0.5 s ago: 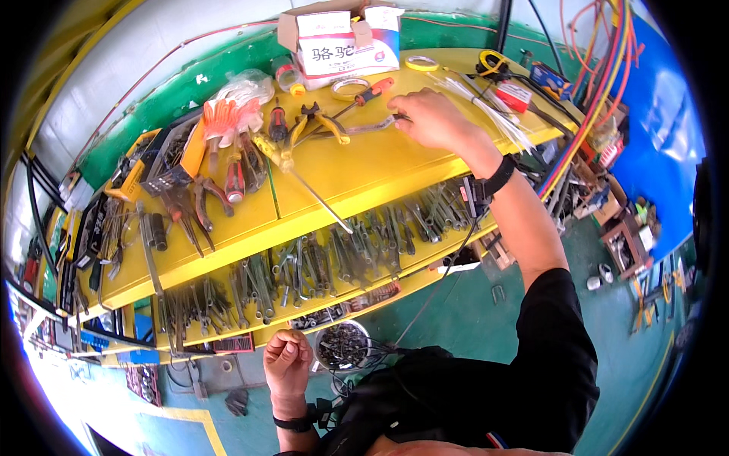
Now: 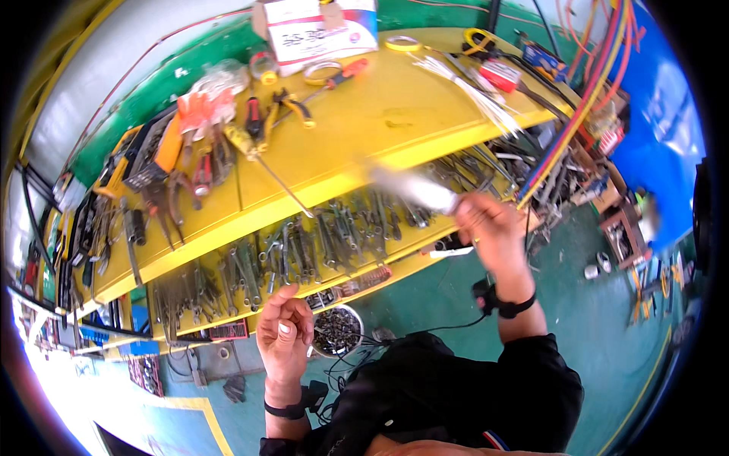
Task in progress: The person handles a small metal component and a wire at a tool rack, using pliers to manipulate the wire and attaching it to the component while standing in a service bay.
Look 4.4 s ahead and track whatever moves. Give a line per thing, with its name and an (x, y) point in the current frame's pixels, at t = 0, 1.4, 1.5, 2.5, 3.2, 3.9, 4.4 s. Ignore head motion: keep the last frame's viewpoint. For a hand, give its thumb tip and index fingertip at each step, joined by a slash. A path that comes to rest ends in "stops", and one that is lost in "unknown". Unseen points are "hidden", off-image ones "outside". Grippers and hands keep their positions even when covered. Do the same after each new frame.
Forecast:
flat metal pry tool with a curved end: (424, 192) hidden hidden (295, 390) (294, 388) stops
left hand: (283, 322)/(295, 286) (267, 410)/(298, 374) (266, 411)/(297, 374) (254, 413)/(290, 370) (257, 408)/(293, 371) (256, 411)/(298, 364) (261, 407)/(299, 363)
right hand: (459, 206)/(450, 213) (288, 408)/(276, 396) (287, 408)/(276, 397) (285, 398)/(278, 394) (284, 392)/(280, 387) (275, 396)/(282, 388) (274, 396)/(277, 389)

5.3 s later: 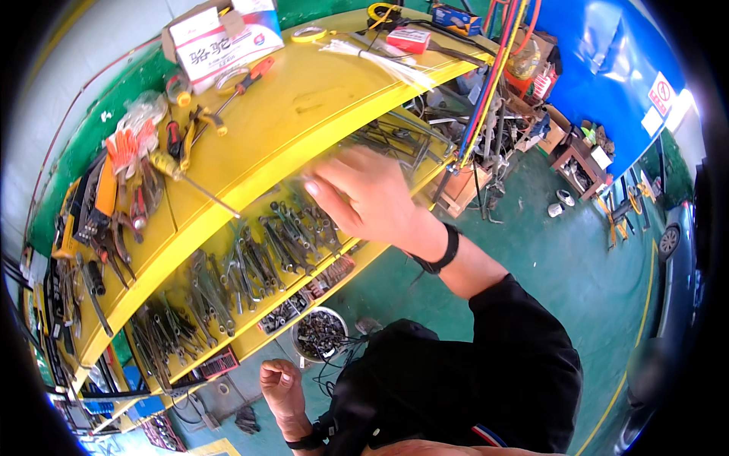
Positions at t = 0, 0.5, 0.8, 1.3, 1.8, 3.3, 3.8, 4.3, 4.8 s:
flat metal pry tool with a curved end: (301, 179) (271, 103) (296, 103) (296, 103) (296, 103) hidden hidden hidden hidden
left hand: (288, 374)/(278, 368) (288, 362)/(283, 356) (281, 358)/(280, 348) (296, 333)/(306, 311) (279, 349)/(274, 328) outside outside outside outside
right hand: (312, 184)/(317, 176) (280, 106)/(270, 92) (283, 192)/(288, 186) (287, 360)/(283, 356) (278, 357)/(251, 330) outside outside outside unknown

